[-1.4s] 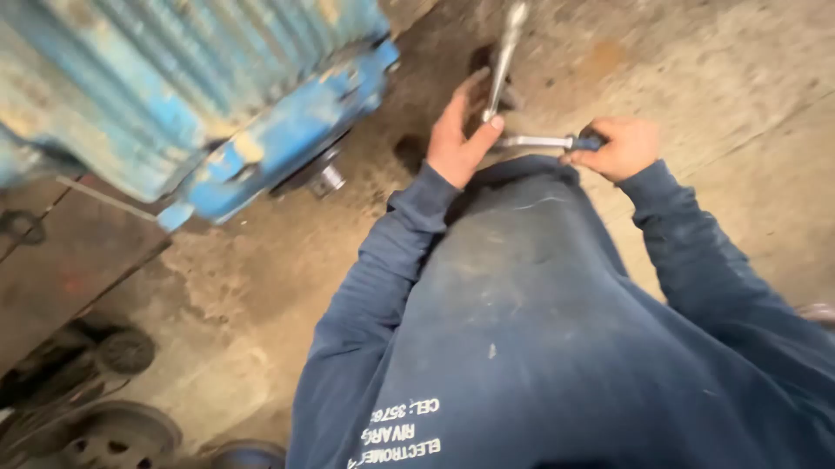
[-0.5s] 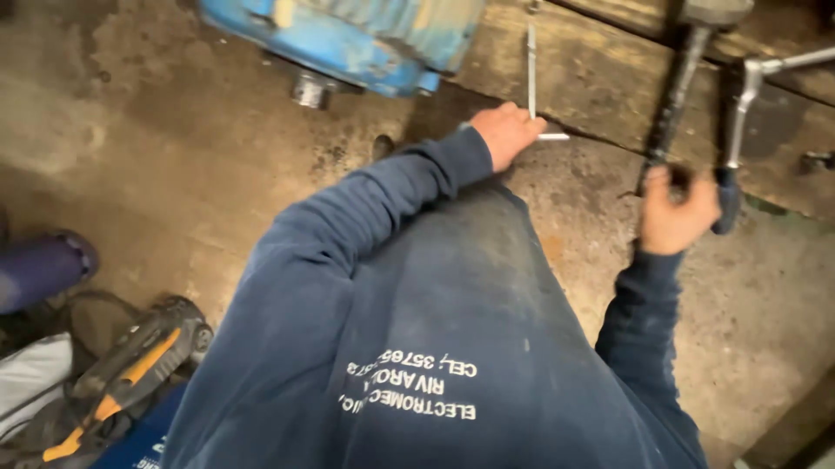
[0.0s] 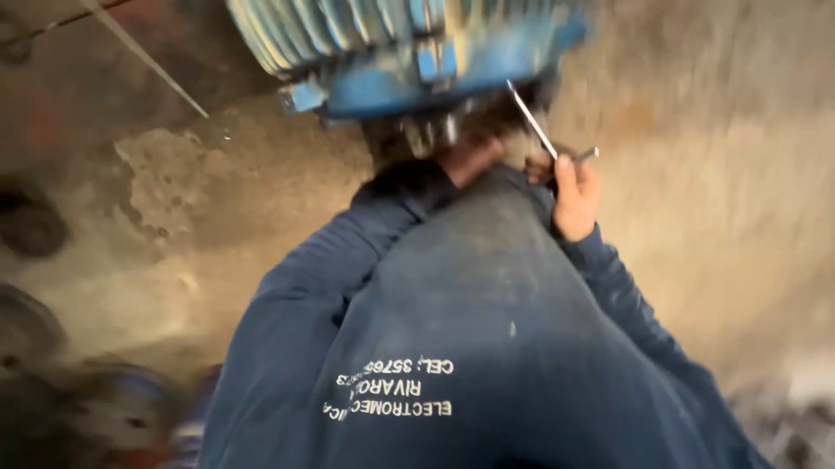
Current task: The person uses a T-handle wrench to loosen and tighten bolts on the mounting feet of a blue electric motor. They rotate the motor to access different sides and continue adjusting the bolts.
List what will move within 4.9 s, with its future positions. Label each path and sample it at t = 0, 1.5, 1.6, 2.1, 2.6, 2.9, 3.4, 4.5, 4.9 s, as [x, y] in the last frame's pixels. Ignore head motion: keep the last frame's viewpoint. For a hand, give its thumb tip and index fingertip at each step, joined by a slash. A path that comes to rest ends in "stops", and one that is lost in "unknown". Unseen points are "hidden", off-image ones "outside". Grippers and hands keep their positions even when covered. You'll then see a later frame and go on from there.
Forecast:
chrome T-handle socket wrench: [535, 125] [477, 175] [472, 174] [476, 176] [476, 173] [467, 174] [468, 171] [482, 184] [488, 178]
left hand: [498, 149]/[496, 155] [469, 171]/[483, 174] [463, 172]/[479, 172] [462, 167]/[485, 168] [456, 162]/[476, 157] [448, 163]/[461, 162] [456, 170]/[476, 164] [464, 158]/[480, 156] [469, 147]/[482, 153]
right hand: [562, 164]/[542, 154] [480, 239]/[497, 238] [478, 233]/[481, 230] [509, 245]/[461, 243] [476, 263]/[448, 255] [461, 257]/[499, 246] [450, 258]/[495, 243] [498, 255]/[516, 241] [468, 224]/[495, 199]

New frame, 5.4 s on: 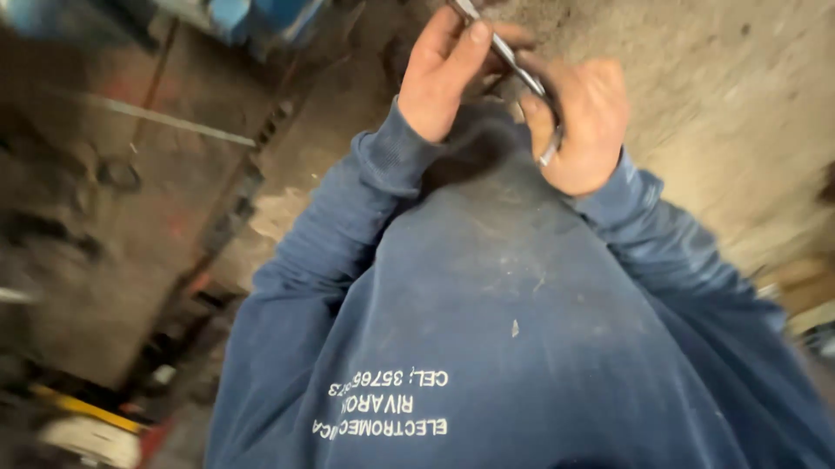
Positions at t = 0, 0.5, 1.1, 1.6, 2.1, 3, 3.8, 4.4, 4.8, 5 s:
chrome T-handle socket wrench: [493, 39] [423, 35] [427, 32] [438, 59] [452, 66] [436, 71] stops
left hand: [475, 28]/[499, 8] [402, 25]/[431, 9] [405, 28]/[438, 15] [422, 47]/[453, 18] [418, 45]/[436, 43] [414, 62]/[438, 52] [429, 54]/[451, 51] [432, 62]/[450, 55] [433, 68]/[452, 56] [433, 68]/[453, 56]
right hand: [522, 89]/[525, 58] [472, 99]/[459, 68] [481, 99]/[453, 72] [480, 112]/[492, 84] [511, 125]/[495, 111] [504, 118]/[486, 130] [492, 139]/[531, 102] [499, 145]/[529, 104] [509, 130]/[518, 118] [487, 147]/[523, 111]

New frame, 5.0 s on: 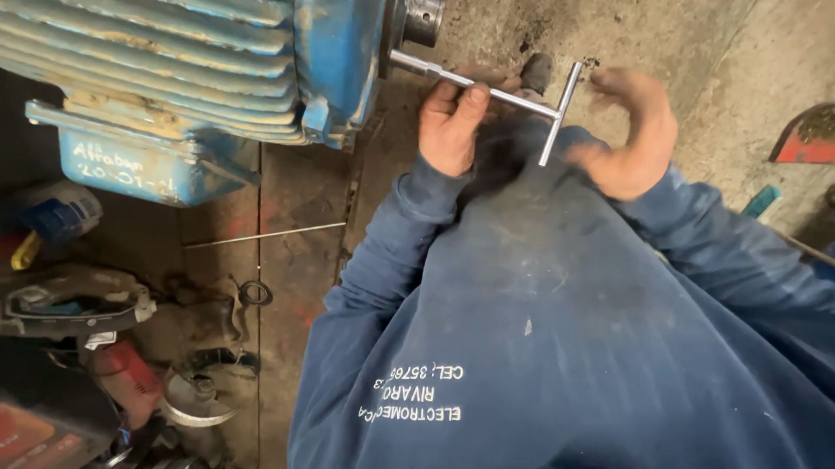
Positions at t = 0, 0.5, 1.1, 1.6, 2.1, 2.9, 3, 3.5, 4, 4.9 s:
chrome T-handle socket wrench: [483, 90] [482, 79] [472, 74] [473, 65] [485, 79] [484, 73] [486, 78] [472, 79] [484, 77] [490, 93]
left hand: [479, 90]/[491, 71] [492, 92]/[506, 74] [481, 71]/[501, 54] [441, 54]/[454, 29] [430, 62]/[443, 46] [432, 54]/[441, 42] [427, 55]/[438, 46] [427, 59]/[443, 49] [424, 59]/[437, 48] [455, 82]/[460, 67]
right hand: [566, 130]/[585, 82] [567, 114]/[560, 101] [507, 129]/[513, 86] [542, 55]/[517, 59] [584, 102]/[568, 86] [611, 47]/[566, 85] [617, 68]/[592, 68] [513, 117]/[524, 79] [519, 101]/[521, 92] [522, 131]/[523, 110]

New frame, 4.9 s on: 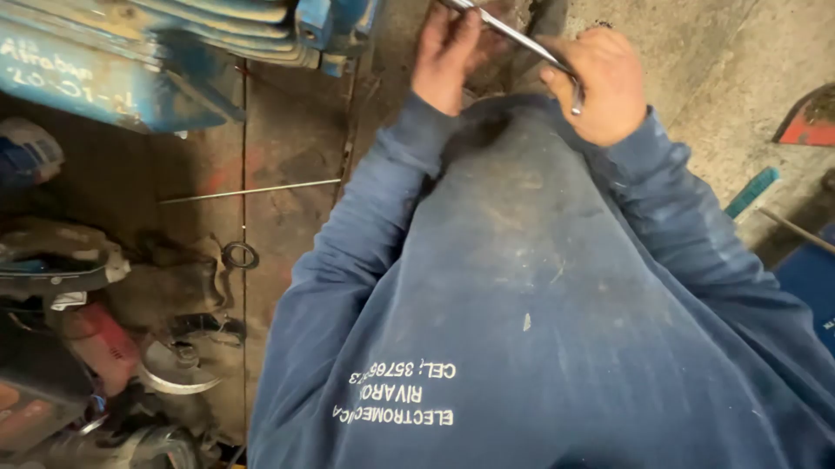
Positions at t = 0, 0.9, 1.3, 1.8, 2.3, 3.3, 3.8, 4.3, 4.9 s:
chrome T-handle socket wrench: [509, 31] [496, 1] outside [494, 1] [509, 7] outside outside [493, 13] [490, 9]
left hand: [469, 16]/[476, 0] outside outside outside [497, 2]/outside outside [500, 2]/outside [488, 14]/outside [478, 16]/outside
right hand: [542, 77]/[546, 52] [532, 38]/[527, 12] [535, 36]/[519, 4] [529, 32]/[513, 3] [559, 9]/[538, 6] [590, 21]/[597, 44] [576, 13]/[557, 50] [578, 25]/[562, 60] [592, 14]/[564, 65]

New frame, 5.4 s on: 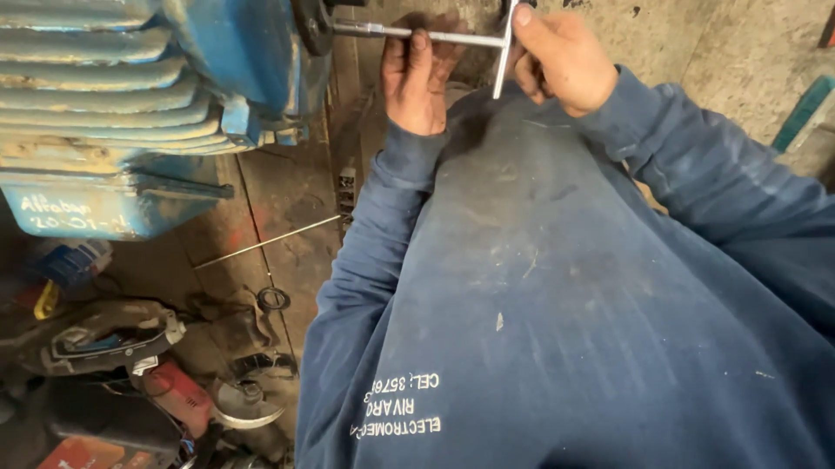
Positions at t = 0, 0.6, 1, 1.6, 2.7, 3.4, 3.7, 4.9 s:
chrome T-handle socket wrench: [428, 35] [430, 25] [433, 38] [423, 37] [468, 32] outside outside outside
left hand: [418, 41]/[425, 19] [418, 39]/[422, 20] [419, 43]/[426, 31] [381, 35]/[380, 12] [415, 26]/[421, 15] outside outside outside
right hand: [522, 22]/[520, 60] [512, 17]/[520, 11] [492, 80]/outside [508, 36]/[504, 52] [526, 53]/[526, 68] outside outside outside

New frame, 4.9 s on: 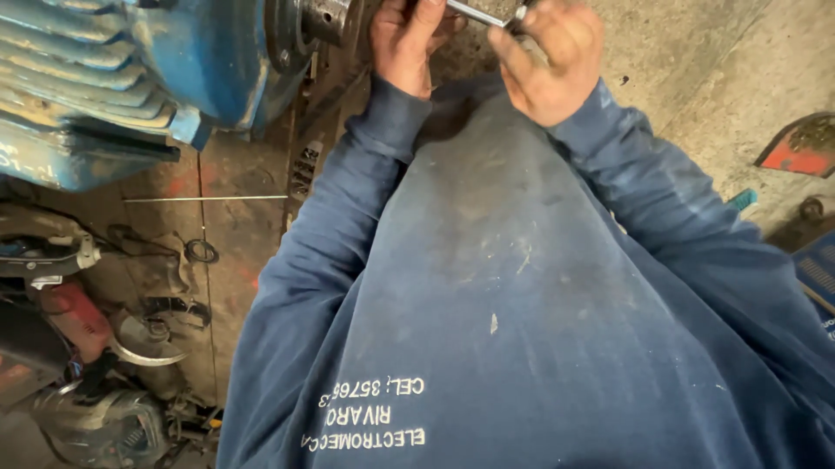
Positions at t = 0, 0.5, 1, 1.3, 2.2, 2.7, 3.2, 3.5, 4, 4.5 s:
chrome T-handle socket wrench: [459, 8] [459, 4] outside [453, 10] outside outside [451, 2] outside outside outside
right hand: [520, 54]/[505, 27] [492, 56]/[503, 16] [509, 40]/[524, 21] [487, 45]/[507, 13] [527, 14]/[534, 20] [523, 24]/[526, 33] [508, 42]/[521, 17] [523, 8]/[499, 42] [468, 65]/[472, 3] [479, 50]/outside

